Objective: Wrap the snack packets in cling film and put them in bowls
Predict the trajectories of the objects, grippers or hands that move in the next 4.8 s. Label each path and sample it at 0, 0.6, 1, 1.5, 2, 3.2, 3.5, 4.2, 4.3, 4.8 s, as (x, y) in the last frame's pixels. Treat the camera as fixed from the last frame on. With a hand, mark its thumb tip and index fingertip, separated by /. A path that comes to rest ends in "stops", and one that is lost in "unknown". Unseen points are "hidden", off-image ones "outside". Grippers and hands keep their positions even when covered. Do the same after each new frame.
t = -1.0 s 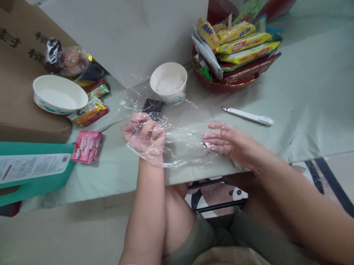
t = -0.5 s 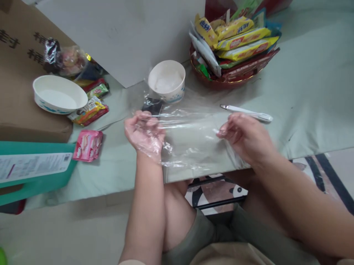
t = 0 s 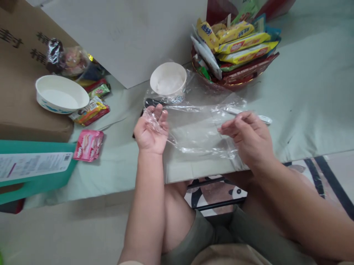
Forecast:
clear cling film sheet: (194, 127) (209, 126) (208, 124) (208, 122) (210, 121) (209, 122) (205, 120) (212, 124) (210, 139) (202, 153)
left hand: (153, 113)/(151, 109) (179, 137)/(183, 119) (176, 126)/(177, 136) (134, 106)/(154, 123) (139, 110)/(161, 115) (171, 120)/(174, 117) (168, 126)/(171, 114) (170, 136)/(177, 114) (172, 140)/(182, 116) (185, 142)/(191, 122)
right hand: (230, 117)/(235, 123) (253, 99)/(254, 108) (257, 96)/(258, 110) (283, 97)/(268, 122) (255, 113)/(245, 116) (247, 105)/(246, 113) (237, 109)/(242, 95) (262, 105)/(276, 93) (272, 103)/(283, 94) (208, 153)/(211, 152)

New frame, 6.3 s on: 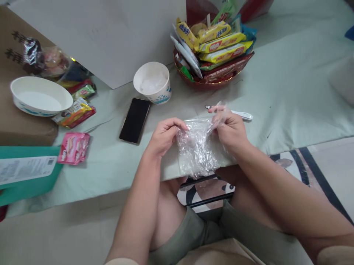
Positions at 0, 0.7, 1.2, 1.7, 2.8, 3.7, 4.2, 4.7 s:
clear cling film sheet: (197, 146) (190, 127) (192, 126) (193, 126) (195, 118) hidden hidden hidden
red basket of snack packets: (212, 53) (212, 53) (212, 53) (212, 53) (212, 53) (212, 53) (212, 53) (217, 59)
left hand: (184, 128)/(184, 130) (175, 122)/(165, 106) (183, 126)/(181, 122) (181, 130)/(176, 127) (172, 118)/(173, 120) (150, 116)/(150, 123) (150, 116)/(152, 120) (143, 114)/(137, 108)
right hand: (213, 125)/(214, 129) (203, 122)/(211, 104) (199, 124)/(202, 121) (203, 122)/(211, 115) (198, 118)/(206, 119) (138, 81)/(141, 80) (212, 98)/(213, 86) (216, 93)/(220, 94)

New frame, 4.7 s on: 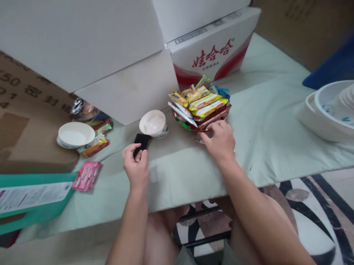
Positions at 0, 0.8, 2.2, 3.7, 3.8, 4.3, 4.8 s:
small white paper bowl: (153, 124) (212, 84) hidden hidden hidden hidden hidden
red basket of snack packets: (200, 109) (276, 94) (276, 70) (272, 49) (272, 49) (272, 49) hidden
left hand: (144, 150)/(140, 146) (213, 94)/(215, 85) (286, 94)/(288, 92) (272, 83)/(278, 77) (264, 87)/(269, 82) (211, 119)/(212, 120) (120, 162)/(115, 176)
right hand: (202, 132)/(205, 132) (263, 123)/(268, 122) (266, 118)/(264, 117) (292, 118)/(285, 122) (288, 118)/(281, 122) (260, 127)/(260, 132) unknown

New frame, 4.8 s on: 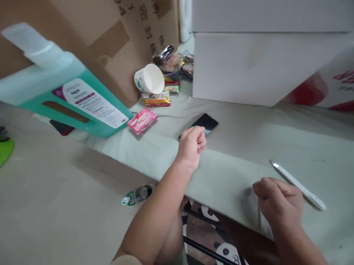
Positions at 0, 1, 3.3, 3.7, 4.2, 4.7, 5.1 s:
white paper bowl with teal leaf print: (149, 79) (149, 79) (149, 79) (144, 82) (177, 102) (256, 153) (254, 140)
clear plastic bowl: hidden hidden hidden hidden hidden (285, 124) (283, 135)
dark brown snack packet in film: (164, 54) (157, 57) (212, 107) stops
left hand: (203, 131)/(192, 142) (164, 118)/(156, 129) (169, 116)/(162, 126) (160, 118)/(154, 127) (158, 111)/(162, 116) (238, 150)/(229, 134) (255, 138)/(239, 126)

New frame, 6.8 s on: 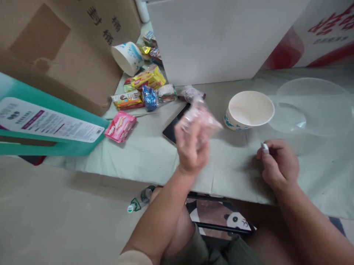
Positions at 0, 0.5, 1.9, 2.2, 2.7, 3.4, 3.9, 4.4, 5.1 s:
white utility knife: (265, 149) (290, 155) (276, 157) (278, 155) (262, 159) (300, 159) stops
pink cookie packet: (200, 120) (255, 141) (247, 134) (249, 134) (236, 132) (240, 151) (238, 146) (243, 149) (240, 148)
clear cling film wrapper: (200, 119) (254, 138) (246, 131) (247, 132) (231, 128) (237, 148) (240, 145) (241, 148) (238, 141)
left hand: (204, 137)/(201, 116) (256, 173)/(270, 163) (247, 147)/(249, 145) (246, 148)/(247, 144) (241, 134)/(224, 130) (223, 140)/(220, 142) (201, 137)/(202, 133) (213, 137)/(212, 135) (231, 130)/(222, 124)
right hand: (258, 152)/(259, 150) (265, 159)/(263, 138) (272, 155)/(247, 160) (264, 151)/(251, 159) (250, 161)/(244, 171) (260, 165)/(253, 141) (307, 153)/(293, 147) (286, 147)/(278, 144) (242, 162)/(244, 147)

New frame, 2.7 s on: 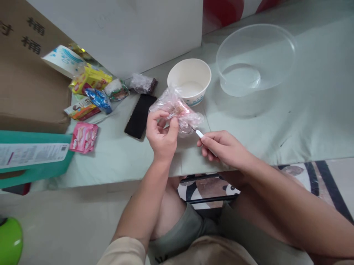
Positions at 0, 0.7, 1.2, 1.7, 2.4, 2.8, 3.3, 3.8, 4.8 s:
white utility knife: (200, 135) (236, 125) stops
pink cookie packet: (178, 114) (194, 133) (191, 128) (193, 131) (190, 130) (189, 133) (190, 137) (195, 135) (273, 94)
clear cling film wrapper: (176, 112) (193, 132) (195, 128) (193, 132) (189, 125) (184, 127) (191, 140) (186, 136) (168, 129)
left hand: (175, 116)/(166, 116) (177, 125)/(174, 128) (158, 128)/(157, 123) (163, 125)/(162, 123) (174, 113)/(167, 109) (169, 111)/(171, 115) (178, 115)/(173, 121) (181, 149)/(182, 142) (142, 110)/(158, 126)
right hand: (196, 139)/(198, 150) (212, 140)/(199, 118) (252, 116)/(240, 113) (228, 116)/(224, 114) (196, 142)/(193, 126) (199, 147)/(195, 150) (208, 133)/(202, 134) (200, 144)/(191, 123) (243, 111)/(256, 80)

